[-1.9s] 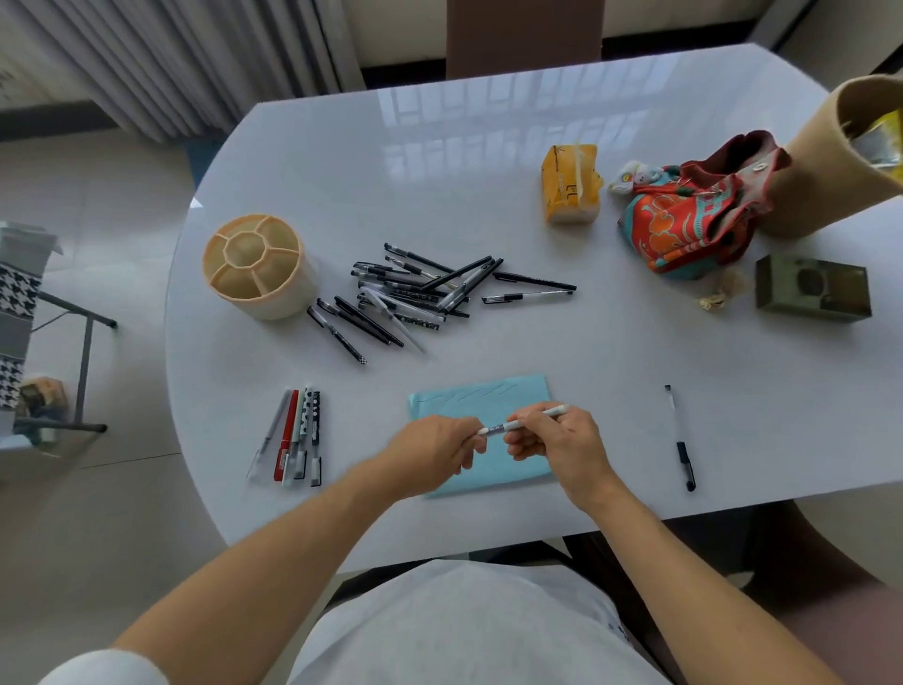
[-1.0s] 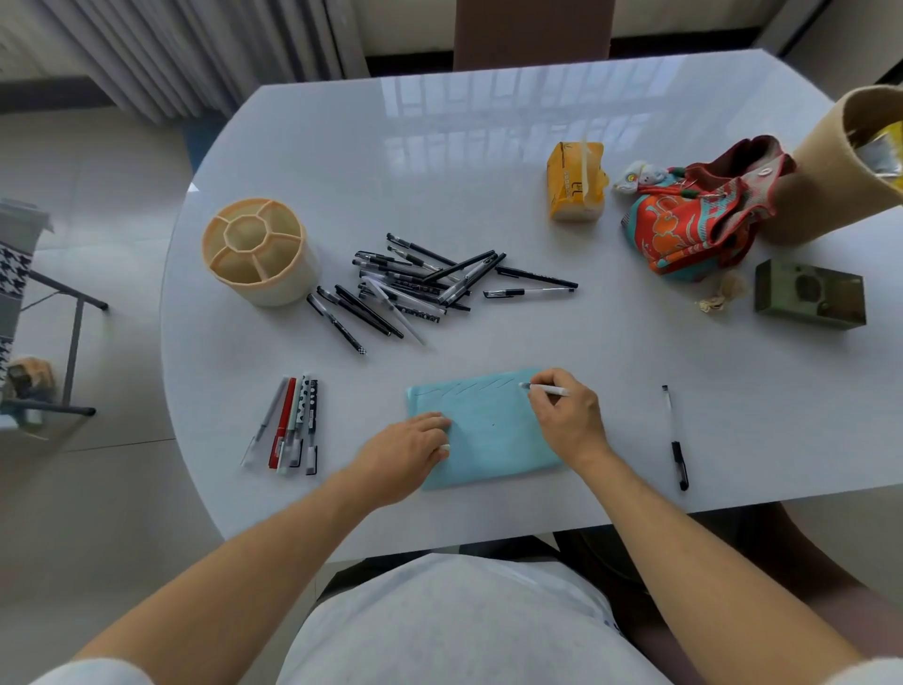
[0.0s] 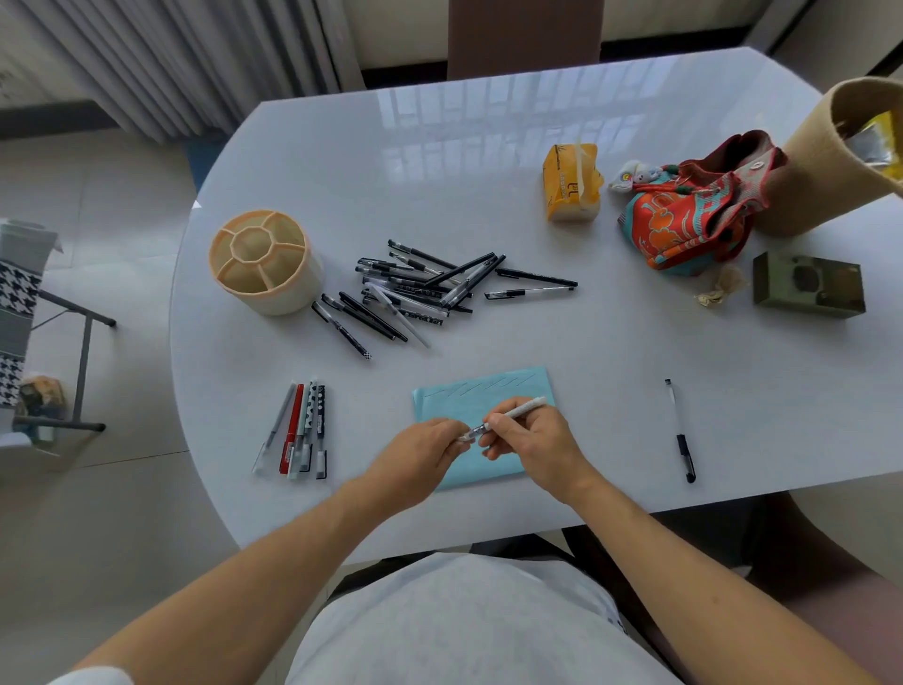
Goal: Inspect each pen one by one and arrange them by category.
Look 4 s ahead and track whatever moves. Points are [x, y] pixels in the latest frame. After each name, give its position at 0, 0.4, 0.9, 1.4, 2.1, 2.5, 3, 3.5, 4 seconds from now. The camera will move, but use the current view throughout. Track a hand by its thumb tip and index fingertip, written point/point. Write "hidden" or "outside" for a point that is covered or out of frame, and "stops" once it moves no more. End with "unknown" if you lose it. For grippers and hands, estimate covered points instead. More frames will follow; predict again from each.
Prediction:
white gel pen: [505, 417] [505, 398] [475, 404] [430, 407] [394, 392] [332, 413] [332, 422] [331, 431] [331, 431]
clear pen with black grip: [526, 292] [526, 292] [526, 292] [526, 292] [526, 292] [525, 301] [518, 380] [518, 425] [531, 409]
left hand: [463, 438]/[459, 446] [461, 417]/[459, 432] [439, 426]/[439, 439] [410, 440]/[411, 454] [383, 421]/[388, 426] [325, 437]/[318, 452] [341, 433]/[323, 439] [469, 433]/[467, 437] [485, 429]/[480, 429]
right hand: [491, 418]/[487, 426] [498, 389]/[490, 402] [461, 401]/[456, 414] [416, 410]/[418, 425] [456, 344]/[455, 353] [537, 303]/[534, 297] [523, 390]/[520, 383] [526, 429]/[507, 422] [515, 405]/[507, 418]

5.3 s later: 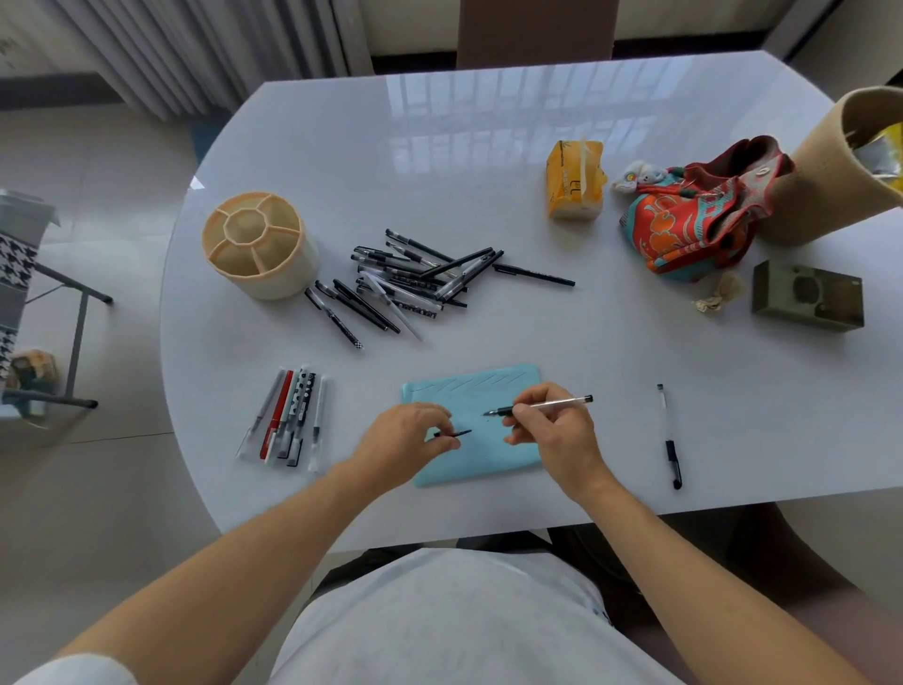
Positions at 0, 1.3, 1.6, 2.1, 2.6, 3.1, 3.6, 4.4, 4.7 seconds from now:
clear pen with black grip: [538, 405] [556, 396] [646, 414] stops
translucent grey pen: [394, 308] [394, 308] [394, 308] [394, 308] [390, 299] [469, 408] [539, 399] [563, 369] [522, 395]
left hand: [458, 441]/[450, 437] [495, 433]/[485, 408] [429, 435]/[433, 418] [407, 451]/[415, 425] [401, 454]/[414, 426] [430, 416]/[437, 391] [445, 426]/[439, 437] [445, 433]/[435, 442] [452, 425]/[448, 428]
right hand: [518, 408]/[516, 408] [542, 398]/[534, 407] [649, 431]/[653, 422] [512, 344]/[509, 337] [416, 324]/[423, 327] [504, 412]/[503, 408] [526, 397]/[519, 405] [551, 369]/[543, 366] [510, 398]/[509, 400]

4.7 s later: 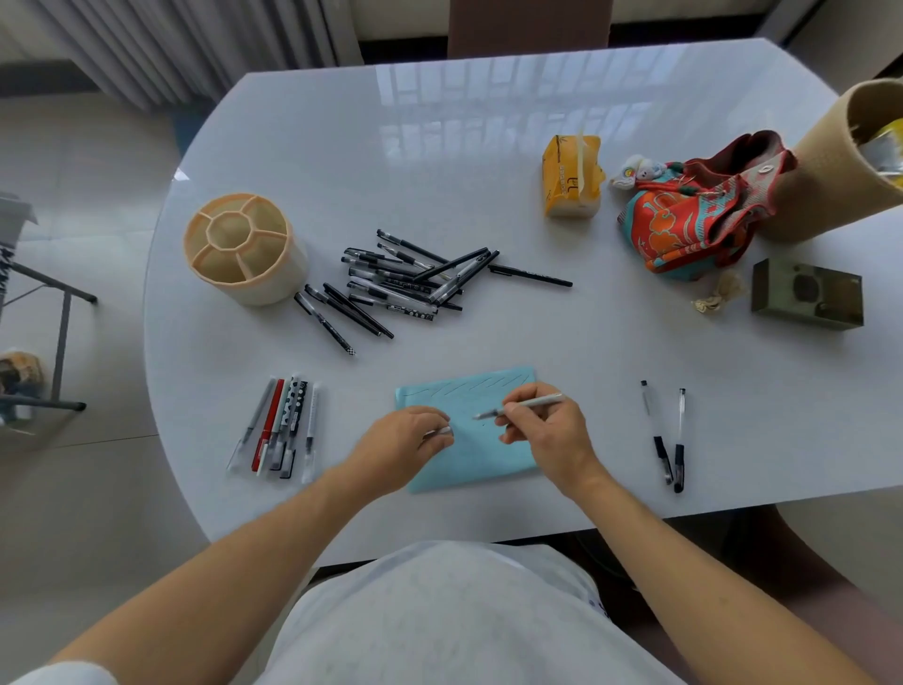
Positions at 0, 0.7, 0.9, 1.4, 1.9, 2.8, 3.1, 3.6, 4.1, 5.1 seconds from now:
translucent grey pen: [521, 405] [487, 407] [487, 398] [474, 392] [358, 401] [318, 430] stops
solid black pen: [532, 275] [532, 275] [532, 275] [532, 275] [528, 276] [471, 422] [490, 436] [565, 385] [517, 386] [524, 416]
left hand: [449, 434]/[445, 436] [448, 420]/[444, 430] [448, 413]/[446, 417] [437, 409]/[435, 423] [356, 430]/[349, 430] [429, 434]/[437, 412] [450, 458]/[441, 471] [422, 460]/[410, 487] [446, 452]/[438, 456] [460, 442]/[447, 453]
right hand: [508, 407]/[507, 409] [484, 402]/[480, 410] [487, 393]/[483, 401] [470, 392]/[465, 399] [544, 289]/[544, 273] [484, 429]/[486, 422] [476, 437]/[467, 446] [549, 382]/[537, 388] [501, 387]/[494, 380] [512, 417]/[510, 421]

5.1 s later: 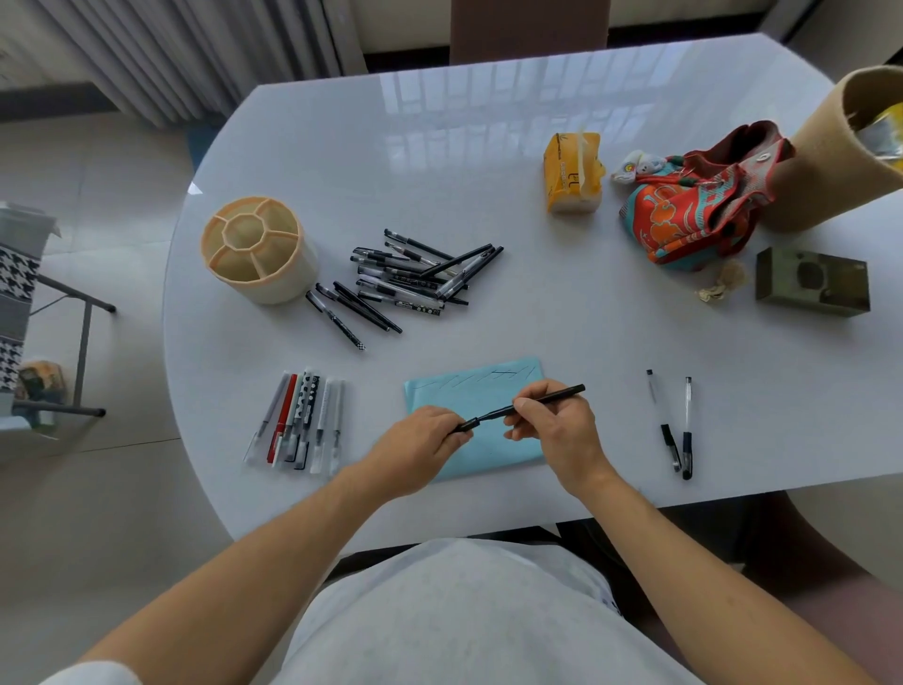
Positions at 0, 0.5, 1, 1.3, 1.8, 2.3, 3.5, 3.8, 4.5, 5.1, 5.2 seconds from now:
solid black pen: [531, 403] [516, 412] [425, 408] [341, 418] [326, 419] stops
solid black pen: [368, 306] [368, 306] [368, 306] [368, 306] [370, 307] [458, 410] [559, 368] [525, 393] [449, 410] [339, 407] [337, 406]
left hand: [468, 430]/[456, 443] [474, 432]/[470, 452] [421, 435]/[400, 462] [355, 446]/[337, 438] [337, 425]/[316, 424] [428, 422]/[435, 424] [451, 435]/[440, 443] [457, 421]/[453, 422] [432, 443]/[419, 459] [350, 442]/[329, 468] [349, 440]/[323, 468]
right hand: [518, 403]/[516, 408] [499, 413]/[496, 420] [436, 393]/[443, 409] [410, 333]/[410, 330] [409, 323]/[412, 326] [502, 406]/[501, 402] [554, 369]/[547, 367] [517, 392]/[514, 398] [439, 413]/[442, 423] [431, 312]/[433, 309] [430, 315]/[435, 312]

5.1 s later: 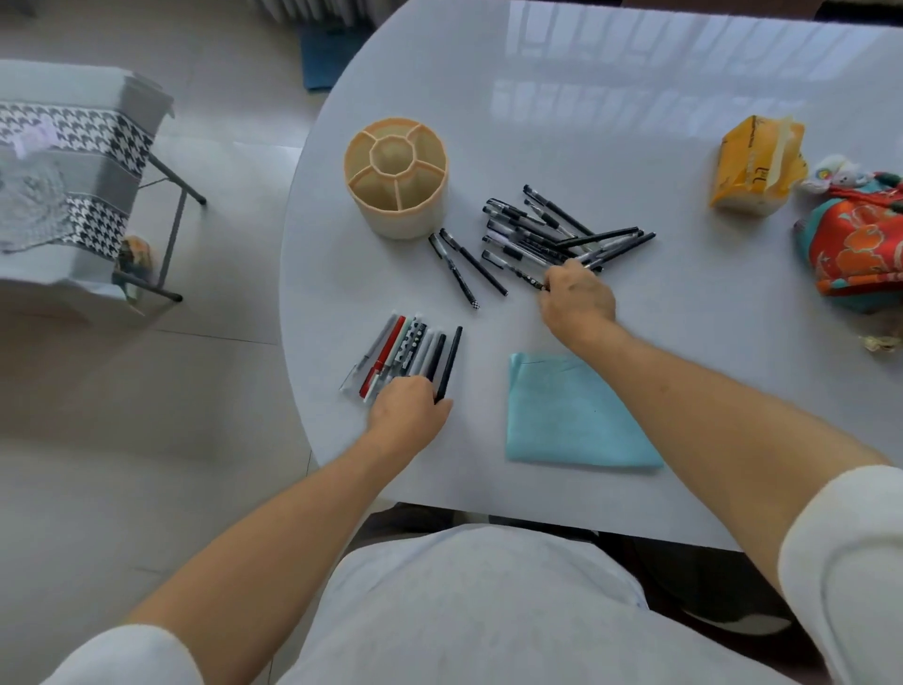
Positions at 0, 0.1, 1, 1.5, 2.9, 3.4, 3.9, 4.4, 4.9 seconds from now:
black pen with white pattern: [518, 271] [520, 275] [612, 422] [662, 386] [616, 409] [597, 399] [459, 370] [444, 359] [444, 370]
dark pen with clear cap: [473, 261] [473, 261] [473, 261] [473, 261] [473, 261] [473, 261] [473, 261] [485, 270] [579, 395]
left hand: [444, 399]/[421, 421] [443, 398]/[416, 419] [569, 430]/[550, 432] [540, 407]/[529, 411] [559, 417]/[546, 425] [558, 421]/[548, 439] [461, 404]/[445, 391] [442, 394]/[418, 401] [539, 378]/[544, 378]
right hand: [556, 288]/[555, 284] [554, 291]/[557, 289] [607, 412]/[595, 424] [649, 381]/[644, 384] [607, 408]/[605, 410] [586, 402]/[582, 408] [519, 309]/[521, 299] [523, 300]/[522, 299] [626, 401]/[623, 391]

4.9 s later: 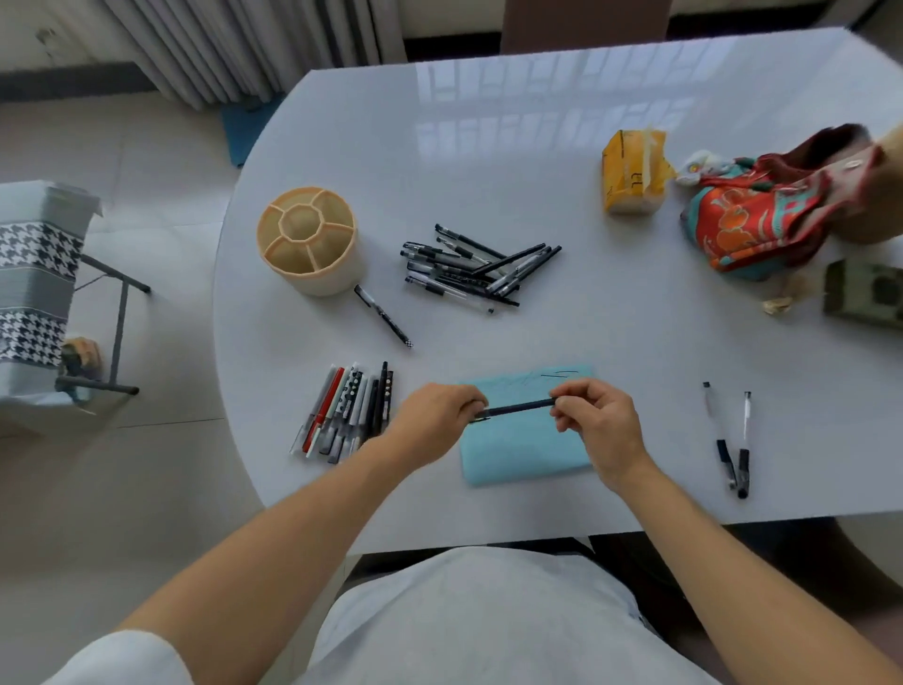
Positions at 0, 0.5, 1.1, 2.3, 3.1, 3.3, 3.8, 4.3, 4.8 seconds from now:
dark pen with clear cap: [512, 410] [548, 427] [598, 390] [568, 414] [672, 411] [706, 418] [680, 422] stops
black printed pen with clear cap: [382, 316] [382, 316] [382, 316] [382, 316] [382, 316] [382, 316] [382, 316] [388, 322] [513, 395]
left hand: [476, 400]/[483, 399] [510, 433]/[514, 456] [480, 422]/[476, 426] [508, 430]/[504, 429] [541, 421]/[541, 401] [493, 430]/[498, 417] [452, 453]/[455, 430] [439, 452]/[448, 431] [470, 407]/[474, 381]
right hand: [559, 405]/[552, 398] [574, 415]/[563, 410] [577, 387]/[570, 389] [553, 412]/[545, 415] [647, 399]/[643, 409] [690, 422]/[688, 417] [505, 375]/[504, 365] [424, 333]/[428, 336] [554, 420]/[561, 414]

